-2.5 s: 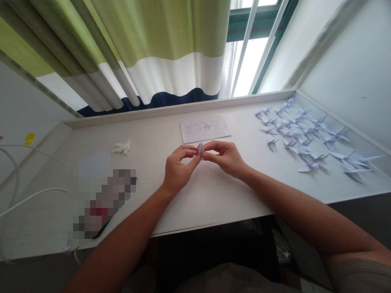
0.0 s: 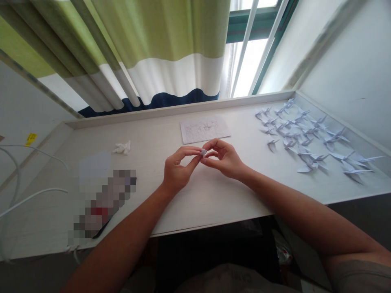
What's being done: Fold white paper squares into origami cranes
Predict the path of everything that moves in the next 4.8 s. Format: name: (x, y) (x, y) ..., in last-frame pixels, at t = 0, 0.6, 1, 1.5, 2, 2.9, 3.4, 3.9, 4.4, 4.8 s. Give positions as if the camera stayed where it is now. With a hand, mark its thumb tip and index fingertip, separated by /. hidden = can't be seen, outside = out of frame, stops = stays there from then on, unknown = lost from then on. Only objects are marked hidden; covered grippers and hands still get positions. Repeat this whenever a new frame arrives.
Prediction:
left hand: (203, 156)/(201, 154) (201, 157)/(202, 157) (200, 156)/(202, 154) (202, 156)/(202, 151) (202, 156)/(196, 156) (203, 153)/(193, 152) (205, 155)/(202, 158) stops
right hand: (200, 160)/(205, 154) (202, 160)/(198, 154) (203, 157)/(198, 151) (203, 157)/(199, 152) (201, 157)/(204, 153) (198, 157)/(203, 154) (199, 155)/(200, 148) (202, 155)/(195, 146) (200, 159)/(196, 160) (200, 162)/(197, 165)

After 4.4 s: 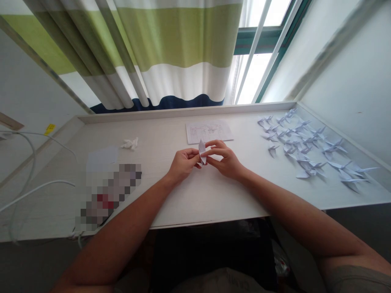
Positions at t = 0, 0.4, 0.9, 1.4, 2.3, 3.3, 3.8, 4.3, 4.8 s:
partly folded white origami paper: (203, 151) (201, 152) (201, 152) (203, 153) (204, 153) (207, 159) (209, 159) (204, 158) (203, 149)
left hand: (208, 153)/(205, 156) (208, 152)/(206, 156) (205, 149)/(203, 151) (210, 153)/(206, 151) (207, 153)/(201, 149) (212, 161)/(210, 154) (212, 162)/(209, 160) (209, 164)/(201, 156) (205, 150)/(203, 155)
right hand: (205, 158)/(201, 159) (204, 161)/(201, 163) (203, 157)/(209, 153) (202, 156)/(209, 154) (203, 154)/(205, 154) (205, 155)/(214, 161) (207, 159)/(210, 156) (203, 158)/(204, 161) (205, 151)/(208, 154)

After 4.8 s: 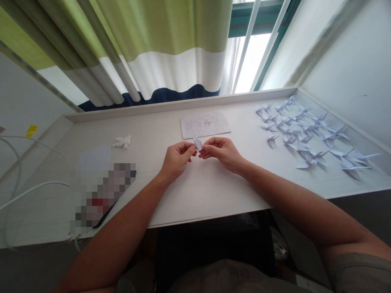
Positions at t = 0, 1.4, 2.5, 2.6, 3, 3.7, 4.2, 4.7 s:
left hand: (200, 145)/(198, 150) (204, 151)/(202, 148) (202, 150)/(198, 149) (201, 149)/(198, 149) (199, 145)/(197, 147) (203, 151)/(201, 149) (201, 148)/(197, 148) (202, 149)/(191, 146)

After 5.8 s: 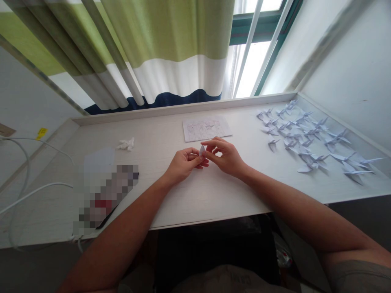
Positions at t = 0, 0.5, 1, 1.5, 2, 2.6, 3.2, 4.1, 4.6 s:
left hand: (209, 156)/(204, 157) (206, 155)/(200, 157) (204, 153)/(200, 154) (205, 151)/(201, 153) (206, 150)/(201, 153) (202, 146)/(201, 151) (201, 149)/(201, 155) (204, 151)/(204, 150) (207, 151)/(203, 153)
right hand: (203, 153)/(199, 147) (203, 153)/(204, 150) (204, 148)/(207, 149) (202, 151)/(208, 152) (202, 154)/(203, 158) (202, 158)/(202, 160) (198, 153)/(204, 158) (199, 157)/(205, 160) (206, 147)/(204, 146)

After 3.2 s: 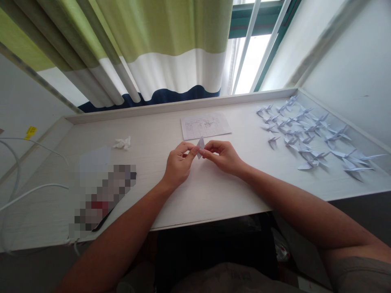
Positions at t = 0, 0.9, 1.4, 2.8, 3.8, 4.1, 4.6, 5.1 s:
left hand: (200, 147)/(200, 153) (203, 149)/(203, 148) (206, 150)/(202, 151) (208, 151)/(202, 151) (201, 147)/(199, 145) (203, 149)/(198, 146) (201, 146)/(200, 151) (203, 149)/(199, 152)
right hand: (197, 152)/(203, 156) (198, 156)/(205, 159) (205, 145)/(203, 144) (202, 153)/(203, 155) (206, 152)/(199, 149) (200, 153)/(203, 151) (199, 152)/(203, 154) (200, 152)/(202, 155)

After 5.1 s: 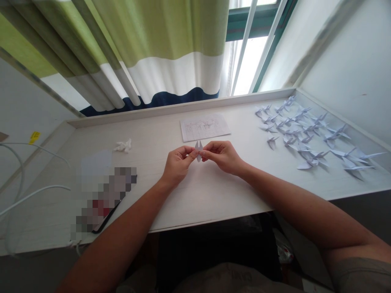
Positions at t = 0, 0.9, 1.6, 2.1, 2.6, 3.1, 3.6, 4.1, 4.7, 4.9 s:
partly folded white origami paper: (199, 150) (200, 153) (202, 158) (203, 159) (202, 159) (201, 158) (201, 160) (201, 153) stops
left hand: (202, 150)/(198, 153) (202, 153)/(200, 155) (206, 157)/(203, 158) (206, 159)/(204, 159) (205, 154)/(202, 157) (204, 155)/(203, 158) (207, 154)/(203, 158) (202, 151)/(200, 153) (199, 152)/(198, 148) (199, 152)/(197, 150)
right hand: (199, 153)/(201, 156) (201, 152)/(202, 150) (201, 159)/(203, 157) (202, 159)/(205, 159) (203, 153)/(206, 154) (202, 152)/(203, 154) (202, 153)/(204, 155) (208, 142)/(204, 146) (200, 151)/(203, 158) (200, 153)/(204, 159)

